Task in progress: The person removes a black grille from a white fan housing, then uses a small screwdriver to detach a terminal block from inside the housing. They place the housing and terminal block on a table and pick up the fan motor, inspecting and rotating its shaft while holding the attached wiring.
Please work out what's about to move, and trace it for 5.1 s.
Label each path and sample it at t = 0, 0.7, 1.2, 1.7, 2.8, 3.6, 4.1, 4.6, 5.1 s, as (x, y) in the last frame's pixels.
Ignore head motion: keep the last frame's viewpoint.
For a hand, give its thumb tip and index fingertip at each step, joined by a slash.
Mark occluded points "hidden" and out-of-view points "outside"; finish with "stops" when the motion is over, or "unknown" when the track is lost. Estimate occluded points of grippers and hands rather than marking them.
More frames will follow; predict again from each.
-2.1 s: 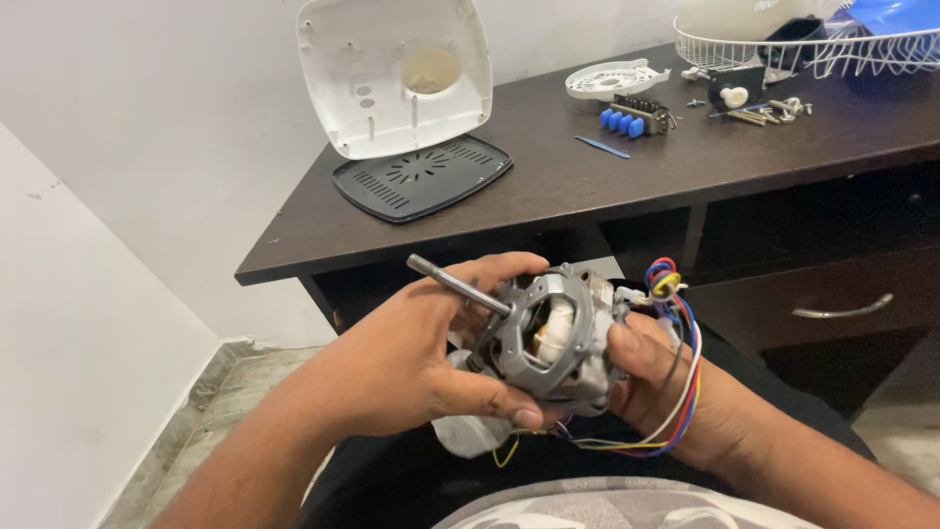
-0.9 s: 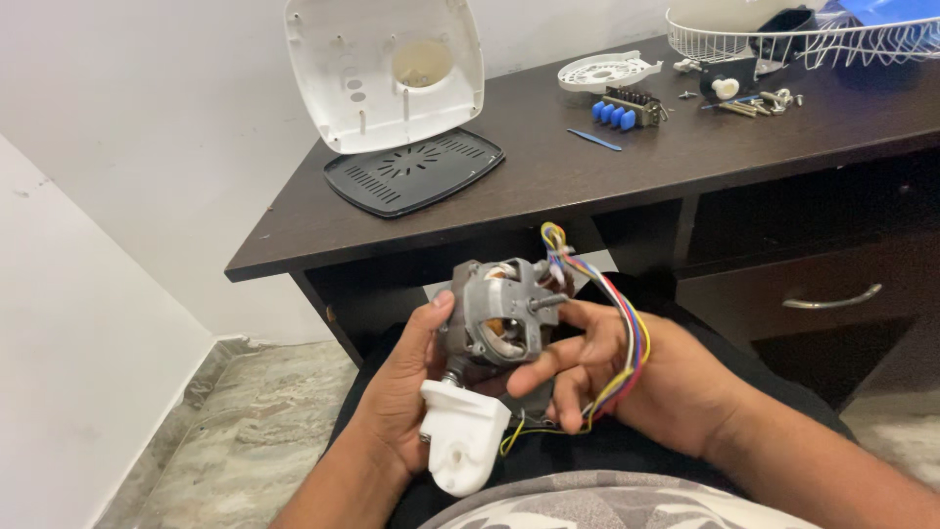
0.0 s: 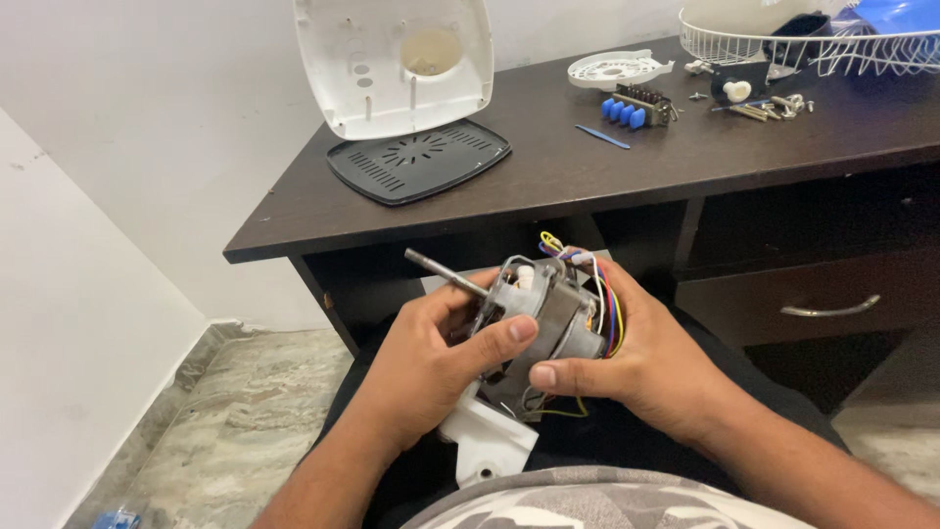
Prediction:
grey metal fan motor with shaft, wires and white bracket: (538, 323) (543, 316) (550, 312) (570, 303) (566, 304) (580, 296) (595, 283) (536, 287) (530, 291)
left hand: (527, 327)/(518, 285) (546, 314)/(536, 293) (536, 294)/(537, 336) (580, 282)/(554, 314) (564, 290)/(552, 311) (582, 279)/(552, 297) (515, 248)/(611, 286) (535, 279)/(563, 289) (534, 288)/(540, 277)
right hand: (536, 380)/(554, 270) (520, 397)/(569, 233) (524, 386)/(583, 226) (538, 371)/(616, 232) (542, 372)/(597, 243) (547, 361)/(630, 234) (555, 355)/(663, 228) (553, 344)/(582, 245) (607, 267)/(596, 256)

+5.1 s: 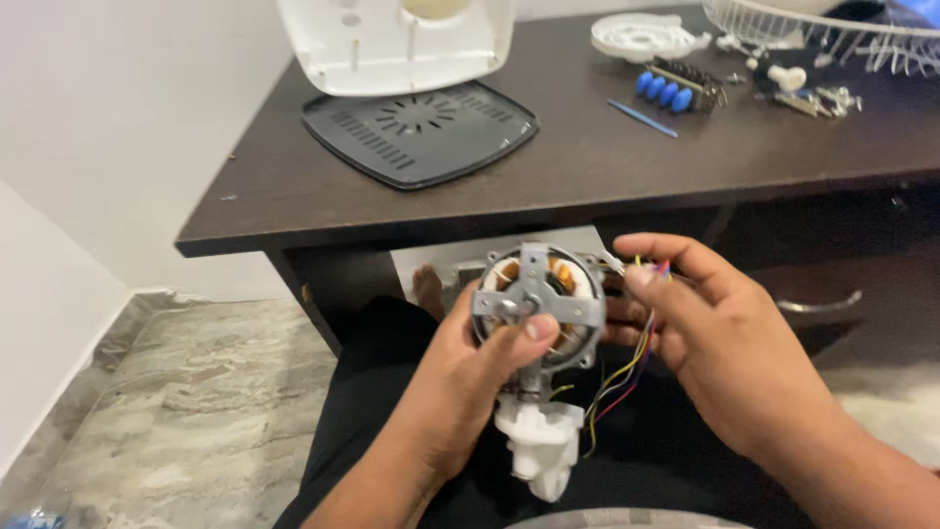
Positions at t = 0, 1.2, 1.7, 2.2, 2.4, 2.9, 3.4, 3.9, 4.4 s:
grey metal fan motor with shaft, wires and white bracket: (536, 309) (546, 360) (550, 360) (532, 343) (545, 338) (610, 394) (663, 335) (712, 383) (562, 365)
left hand: (551, 321)/(549, 290) (546, 366)/(558, 330) (471, 330)/(567, 335) (490, 319)/(546, 322) (522, 350)/(525, 290) outside/(575, 306) (799, 520)/(655, 225) outside/(729, 364) (535, 326)/(592, 378)
right hand: (634, 282)/(615, 261) (576, 395)/(576, 310) (578, 379)/(570, 318) (549, 352)/(583, 318) (572, 367)/(587, 276) (684, 477)/(656, 278) (667, 412)/(635, 350) (665, 418)/(673, 337) (596, 345)/(564, 344)

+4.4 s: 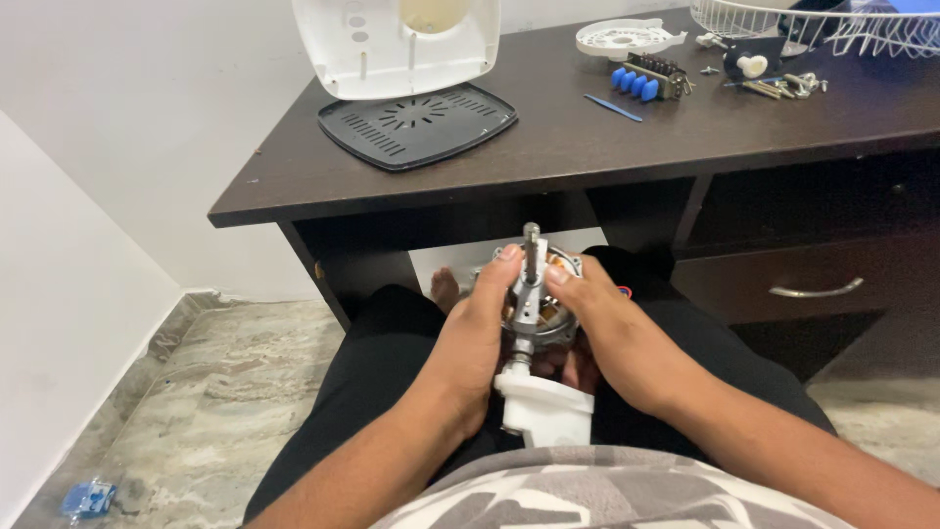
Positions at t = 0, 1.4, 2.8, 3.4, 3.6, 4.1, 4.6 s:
grey metal fan motor with shaft, wires and white bracket: (535, 294) (521, 296) (531, 301) (491, 280) (491, 280) (497, 280) (505, 289)
left hand: (510, 252)/(559, 304) (497, 259)/(545, 296) (503, 259)/(546, 286) (447, 259)/(500, 264) (447, 256)/(505, 268) (460, 257)/(502, 266) (482, 253)/(520, 286)
right hand: (561, 272)/(541, 288) (540, 259)/(540, 301) (550, 265)/(535, 323) (588, 247)/(544, 253) (585, 263)/(546, 251) (539, 281)/(534, 257) (547, 276)/(530, 273)

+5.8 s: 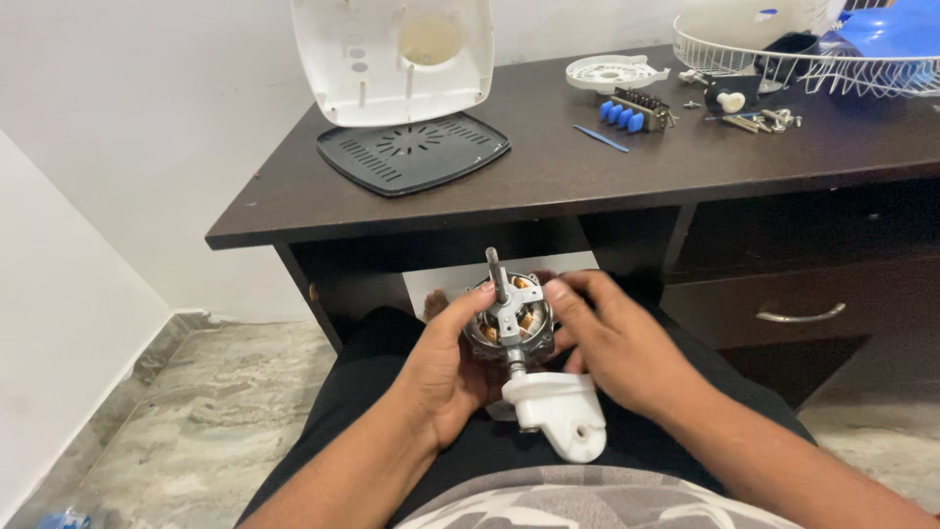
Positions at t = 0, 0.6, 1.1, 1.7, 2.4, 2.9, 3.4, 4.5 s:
grey metal fan motor with shaft, wires and white bracket: (510, 319) (490, 320) (490, 321) (498, 320) (511, 321) stops
long thin metal screw: hidden hidden (735, 138) (743, 119) (568, 259) (582, 254) (591, 252) (550, 275)
left hand: (486, 287)/(526, 297) (466, 288)/(498, 297) (467, 287)/(499, 298) (475, 288)/(508, 296) (495, 293)/(529, 319) (497, 292)/(529, 315) (497, 290)/(530, 312) (499, 292)/(529, 327)
right hand: (561, 280)/(556, 287) (775, 140)/(783, 117) (762, 142)/(780, 129) (748, 142)/(747, 153) (584, 263)/(577, 242) (594, 269)/(566, 229) (592, 263)/(574, 240) (563, 274)/(559, 257)

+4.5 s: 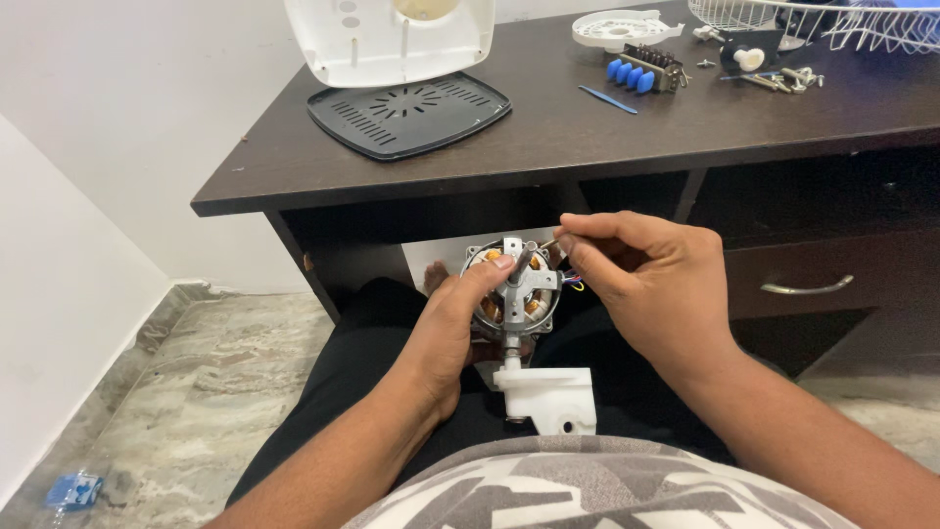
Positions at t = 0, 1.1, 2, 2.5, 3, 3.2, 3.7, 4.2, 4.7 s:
grey metal fan motor with shaft, wires and white bracket: (511, 289) (511, 292) (486, 261) (496, 264) (504, 267) (510, 263) (527, 270) (517, 269) (519, 270)
long thin metal screw: (552, 242) (554, 250) (556, 237) (570, 241) (588, 254) (598, 253) (617, 262) (603, 258) (602, 256)
left hand: (499, 261)/(530, 298) (509, 269)/(527, 296) (544, 282)/(450, 236) (556, 296)/(458, 228) (556, 295)/(470, 235) (565, 299)/(478, 235) (583, 319)/(491, 234) (571, 316)/(481, 238) (570, 315)/(484, 235)
right hand: (567, 242)/(562, 224) (555, 253)/(565, 247) (565, 235)/(580, 239) (589, 225)/(589, 293) (598, 263)/(599, 249) (625, 272)/(637, 276) (654, 255)/(637, 298) (622, 282)/(646, 277) (628, 281)/(654, 284)

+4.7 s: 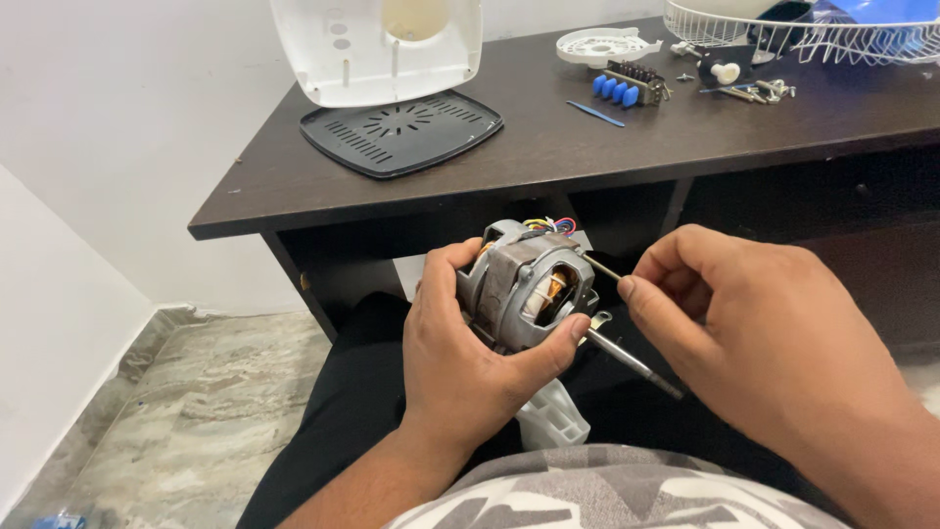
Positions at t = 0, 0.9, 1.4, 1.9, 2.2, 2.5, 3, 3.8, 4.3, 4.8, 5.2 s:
right hand: (633, 295)/(657, 297) (627, 292)/(640, 311) (629, 273)/(619, 318) (622, 291)/(640, 306) (630, 262)/(613, 311) (626, 300)/(643, 309) (635, 266)/(623, 313) (642, 274)/(616, 314) (621, 287)/(650, 301) (621, 285)/(641, 330) (623, 295)/(643, 326)

